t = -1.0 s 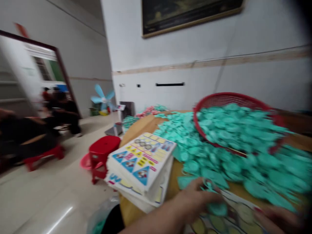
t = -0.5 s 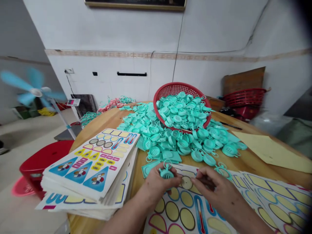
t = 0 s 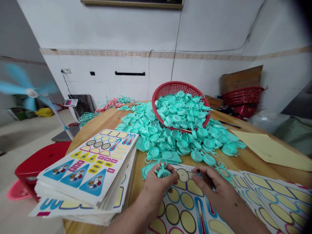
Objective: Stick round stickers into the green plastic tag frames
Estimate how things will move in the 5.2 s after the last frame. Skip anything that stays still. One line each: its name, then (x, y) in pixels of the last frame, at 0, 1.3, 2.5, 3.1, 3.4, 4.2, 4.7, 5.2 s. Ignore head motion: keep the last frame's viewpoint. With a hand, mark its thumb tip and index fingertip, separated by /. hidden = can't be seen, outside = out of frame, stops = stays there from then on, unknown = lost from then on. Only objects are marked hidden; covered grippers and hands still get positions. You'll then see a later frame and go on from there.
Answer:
round green plastic tag frame: (163, 172) (168, 177) (183, 183) stops
round beige dial sticker: (182, 175) (188, 185) (188, 185) (183, 183) (183, 184) (184, 185) (187, 187) (191, 189)
thin dark tweezers: (204, 179) (207, 185) (205, 183) (202, 184) (203, 185) (201, 187) (195, 187) (199, 187)
left hand: (180, 175)/(172, 171) (186, 183)/(178, 177) (175, 168)/(184, 170) (178, 170)/(185, 169) (179, 171)/(185, 172) (179, 171)/(184, 174) (188, 178)/(187, 173) (190, 184)/(184, 167)
right hand: (195, 174)/(193, 172) (193, 181)/(194, 188) (190, 179)/(191, 186) (188, 179)/(190, 187) (189, 179)/(189, 187) (189, 181)/(190, 189) (194, 186)/(189, 188) (187, 183)/(181, 180)

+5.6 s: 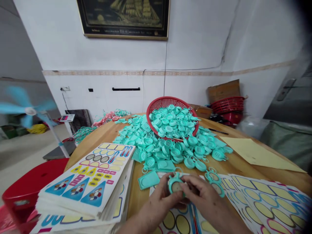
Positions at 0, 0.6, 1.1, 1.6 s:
round green plastic tag frame: (176, 185) (196, 178) (213, 171) (213, 171)
rectangular green plastic tag frame: (149, 180) (149, 180) (144, 179) (160, 169)
left hand: (182, 188)/(177, 175) (143, 160)/(144, 159) (133, 159)/(135, 157) (145, 161)/(146, 160)
right hand: (184, 182)/(180, 180) (200, 165)/(197, 167) (149, 187)/(145, 179) (166, 159)/(171, 170)

